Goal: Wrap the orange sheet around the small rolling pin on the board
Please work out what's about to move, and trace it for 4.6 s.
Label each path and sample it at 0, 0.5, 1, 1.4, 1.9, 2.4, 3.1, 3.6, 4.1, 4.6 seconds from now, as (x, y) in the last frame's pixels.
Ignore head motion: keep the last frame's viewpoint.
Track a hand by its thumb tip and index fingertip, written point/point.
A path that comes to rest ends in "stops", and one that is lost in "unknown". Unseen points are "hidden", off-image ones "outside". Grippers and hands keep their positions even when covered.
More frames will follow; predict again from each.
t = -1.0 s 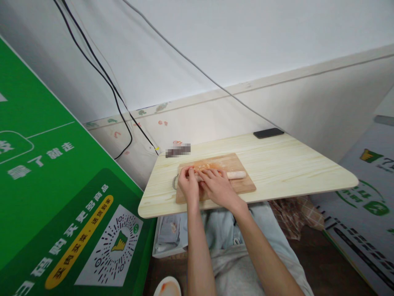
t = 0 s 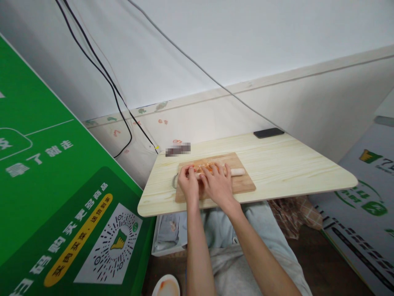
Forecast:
right hand: (202, 174)/(202, 167) (204, 180)/(203, 168) (203, 186)/(202, 172) (203, 180)/(202, 168) (203, 183)/(201, 170) (202, 188)/(201, 172) (204, 182)/(201, 170) (204, 178)/(202, 168) (205, 183)/(202, 172) (204, 178)/(202, 169)

